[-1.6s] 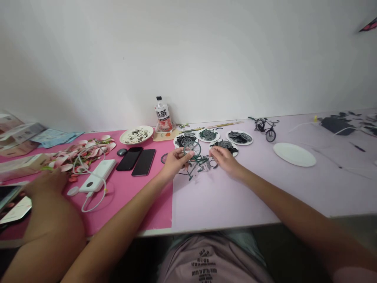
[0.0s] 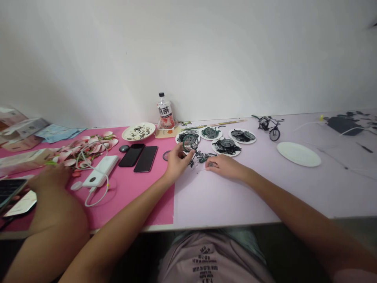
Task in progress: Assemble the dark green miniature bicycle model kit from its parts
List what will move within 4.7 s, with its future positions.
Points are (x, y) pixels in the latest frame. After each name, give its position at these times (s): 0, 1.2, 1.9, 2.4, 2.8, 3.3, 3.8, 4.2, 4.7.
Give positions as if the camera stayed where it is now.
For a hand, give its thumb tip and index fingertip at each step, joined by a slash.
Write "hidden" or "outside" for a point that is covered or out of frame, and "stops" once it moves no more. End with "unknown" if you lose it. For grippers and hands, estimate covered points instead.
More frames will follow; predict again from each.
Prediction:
dark green miniature bicycle frame with wheel: (191, 153) (194, 160) (200, 162) (201, 160) stops
left hand: (195, 151)/(190, 145) (200, 155)/(194, 157) (204, 161)/(201, 158) (201, 161)/(200, 159) (202, 161)/(200, 158) (202, 161)/(200, 158) (201, 162)/(199, 161) (200, 161)/(200, 163) (200, 159)/(200, 163)
right hand: (207, 169)/(207, 169) (207, 155)/(211, 156) (204, 159)/(203, 158) (203, 159)/(206, 159) (205, 158)/(209, 159) (205, 158)/(211, 161) (204, 159)/(211, 160) (205, 157)/(212, 158) (205, 157)/(212, 157)

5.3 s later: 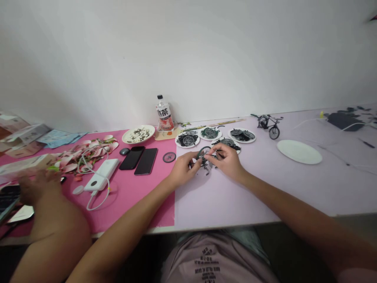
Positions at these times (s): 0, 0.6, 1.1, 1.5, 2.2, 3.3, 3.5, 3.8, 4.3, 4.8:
dark green miniature bicycle frame with wheel: (203, 160) (204, 159) (204, 159) (204, 159) (203, 158) (193, 150) (193, 150) (193, 150) (195, 151) (199, 155)
left hand: (201, 160)/(203, 157) (201, 158)/(202, 153) (202, 159)/(201, 160) (204, 160)/(201, 161) (201, 159)/(201, 156) (194, 152)/(190, 149) (193, 152)/(189, 150) (194, 152)/(191, 151) (196, 155)/(193, 155) (204, 161)/(198, 162)
right hand: (206, 155)/(212, 155) (205, 155)/(208, 146) (204, 157)/(206, 151) (206, 158)/(205, 154) (206, 156)/(204, 152) (199, 175)/(197, 176) (200, 174)/(198, 175) (198, 173)/(197, 174) (204, 158)/(203, 162) (205, 155)/(204, 159)

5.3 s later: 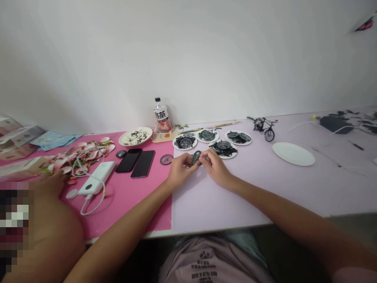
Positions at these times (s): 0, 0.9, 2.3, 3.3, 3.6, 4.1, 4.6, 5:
left hand: (201, 162)/(193, 166) (199, 163)/(195, 162) (199, 164)/(197, 162) (201, 164)/(200, 162) stops
right hand: (201, 158)/(201, 161) (200, 160)/(198, 160) (201, 161)/(201, 162) (203, 159)/(206, 164) (203, 159)/(208, 167) (203, 161)/(208, 168) (202, 163)/(205, 165) (202, 164)/(205, 165)

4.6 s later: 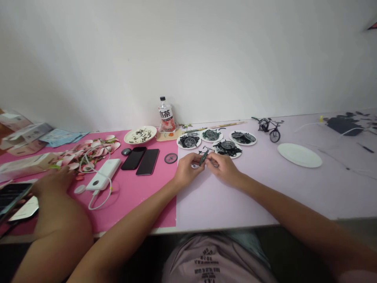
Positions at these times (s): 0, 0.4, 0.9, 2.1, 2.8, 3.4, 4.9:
left hand: (205, 165)/(204, 160) (204, 165)/(204, 160) (204, 165)/(204, 161) (203, 161)/(204, 154) (204, 162)/(204, 154) (204, 161)/(200, 150) (205, 161)/(200, 154)
right hand: (207, 162)/(209, 165) (206, 163)/(209, 164) (206, 163)/(209, 165) (209, 159)/(206, 156) stops

